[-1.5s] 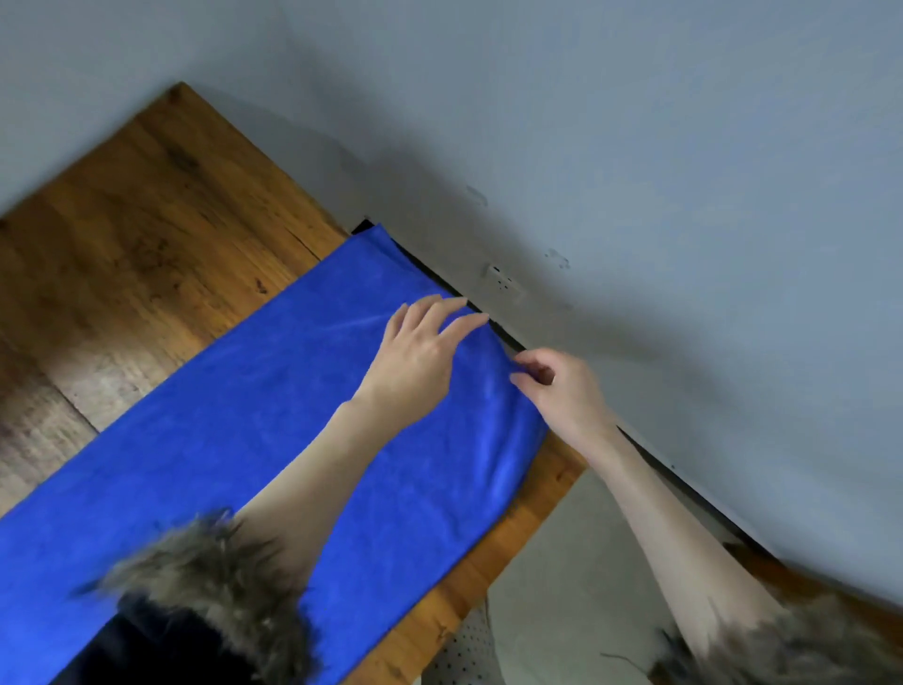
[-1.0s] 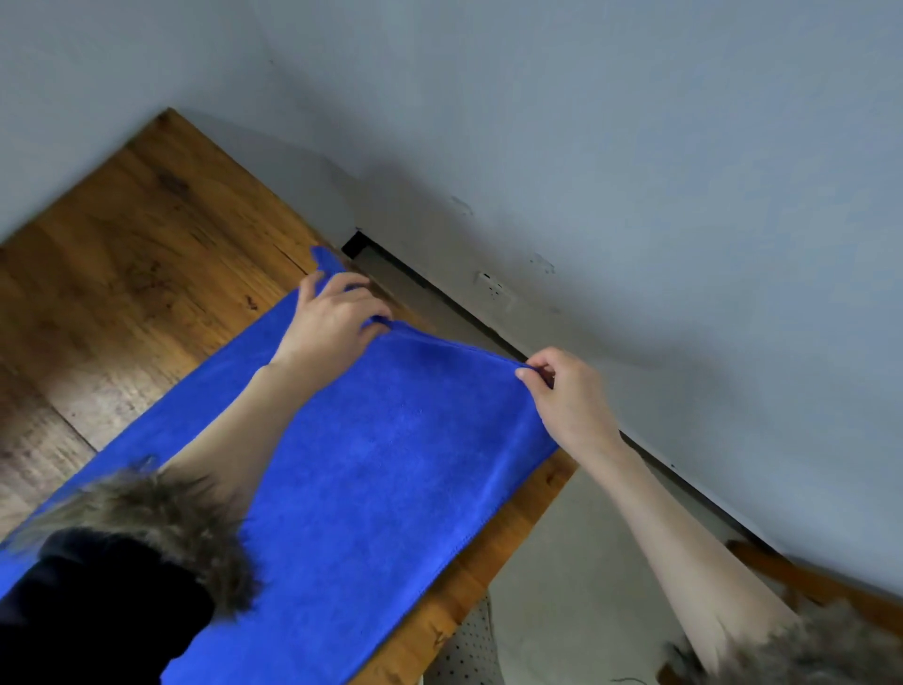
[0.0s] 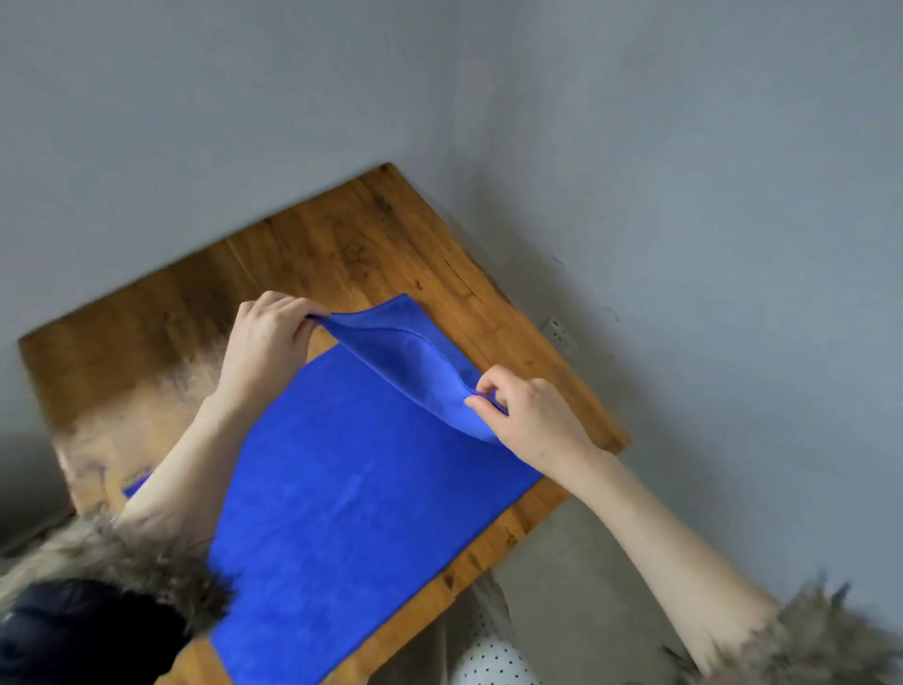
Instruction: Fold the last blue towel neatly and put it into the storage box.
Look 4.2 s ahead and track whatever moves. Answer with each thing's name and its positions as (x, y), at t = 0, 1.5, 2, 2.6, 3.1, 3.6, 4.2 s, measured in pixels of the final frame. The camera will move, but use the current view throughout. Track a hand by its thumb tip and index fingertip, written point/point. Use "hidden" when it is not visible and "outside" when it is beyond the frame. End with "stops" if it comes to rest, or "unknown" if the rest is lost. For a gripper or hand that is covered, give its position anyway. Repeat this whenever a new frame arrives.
blue towel: (360, 473) (318, 394) (325, 382) (311, 388) (331, 401) (330, 400) (258, 377)
left hand: (311, 320)/(320, 315) (271, 509)/(275, 478) (229, 528)/(245, 501) (183, 497)/(198, 476) (225, 564)/(232, 549) (219, 552)/(221, 539) (32, 406)/(55, 405)
right hand: (469, 395)/(485, 399) (373, 397)/(348, 342) (437, 459)/(428, 442) (447, 414)/(443, 410) (451, 492)/(449, 481) (460, 485)/(456, 481) (440, 328)/(417, 319)

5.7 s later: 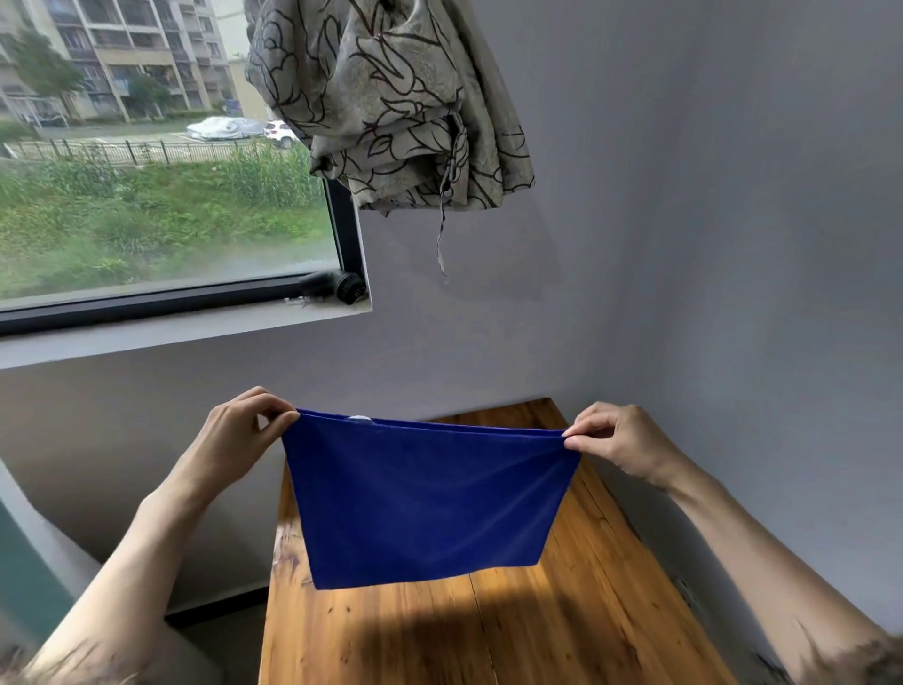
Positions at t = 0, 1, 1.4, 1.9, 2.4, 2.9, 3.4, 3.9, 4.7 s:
blue towel: (427, 501) (427, 463) (430, 487) (429, 429) (435, 549) (456, 665) (452, 633) stops
left hand: (289, 418)/(294, 417) (273, 390)/(292, 388) (287, 411)/(314, 409) (291, 371)/(303, 371) (311, 594)/(321, 598) outside (342, 582)/(354, 586) (345, 586)/(346, 575) (406, 666)/(402, 628)
right hand: (564, 441)/(562, 442) (576, 393)/(566, 378) (571, 401)/(561, 400) (555, 353)/(547, 351) (571, 552)/(563, 550) (586, 651)/(581, 649) (544, 560)/(538, 557) (547, 556)/(549, 550) (510, 630)/(510, 593)

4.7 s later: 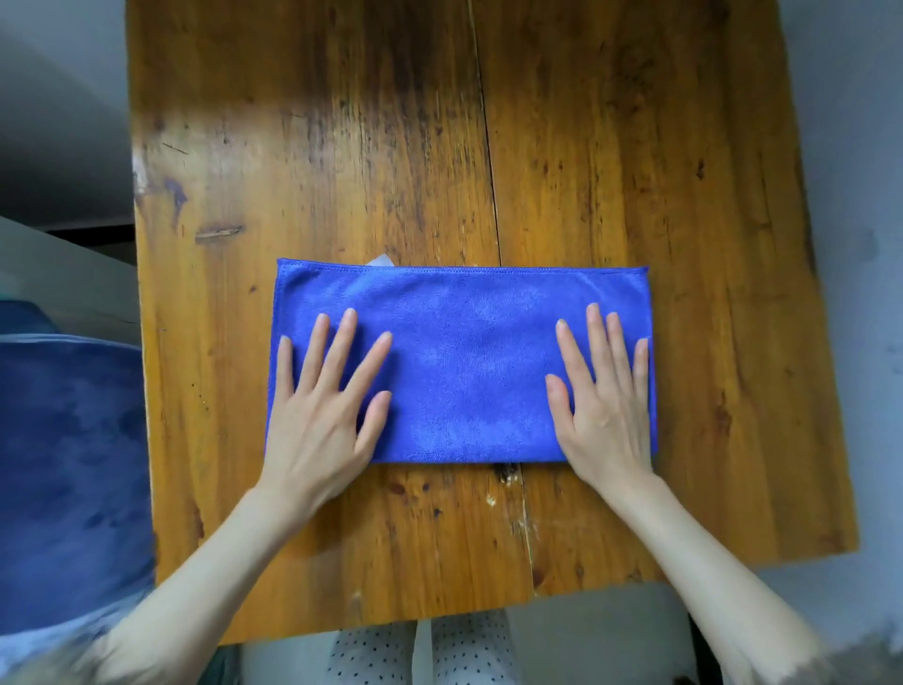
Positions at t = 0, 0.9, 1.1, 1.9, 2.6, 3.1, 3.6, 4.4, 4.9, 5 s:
blue towel: (463, 363) (463, 358) (420, 327) (530, 313) (513, 327) (515, 324) (525, 329) stops
left hand: (380, 390)/(378, 335) (289, 365)/(278, 378) (245, 303)/(234, 298) (567, 316)/(556, 292) (470, 394)/(465, 342) (468, 423)/(483, 371) (434, 414)/(489, 374) (501, 300)/(500, 259) (497, 364)/(495, 310) (494, 367)/(492, 315)
right hand: (556, 371)/(568, 318) (447, 403)/(457, 349) (404, 364)/(423, 315) (602, 396)/(579, 379) (571, 280)/(564, 262) (589, 288)/(601, 276) (593, 335)/(603, 347) (554, 303)/(571, 255) (553, 353)/(563, 303) (553, 368)/(560, 320)

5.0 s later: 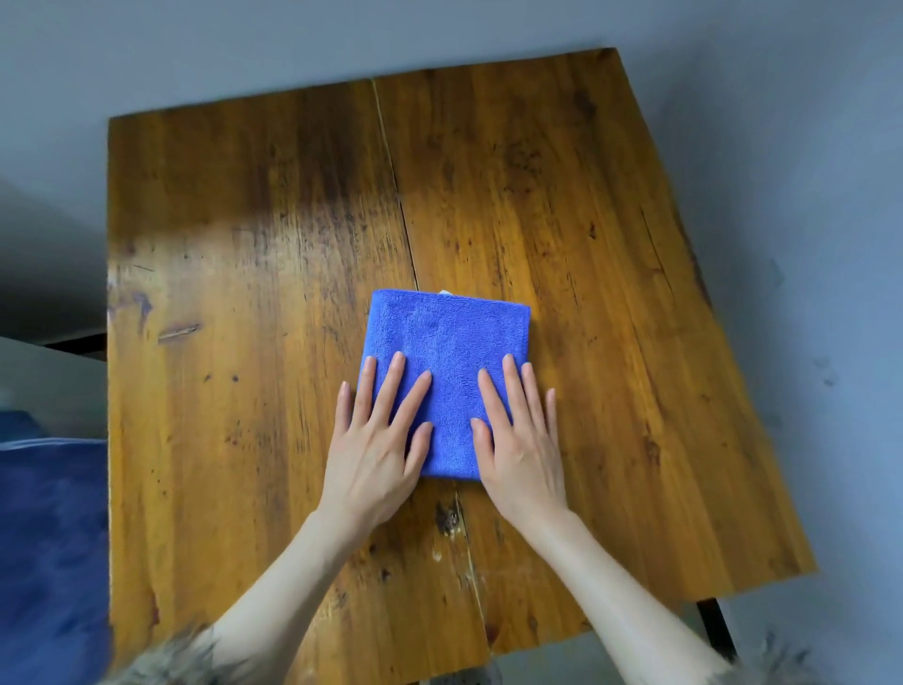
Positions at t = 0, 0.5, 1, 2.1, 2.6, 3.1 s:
blue towel: (444, 384) (441, 386) (416, 463) outside outside outside
left hand: (424, 423)/(422, 375) (377, 368)/(368, 349) (357, 476)/(344, 420) outside outside outside
right hand: (478, 418)/(483, 373) (502, 381)/(528, 374) (482, 437)/(478, 420) outside outside outside

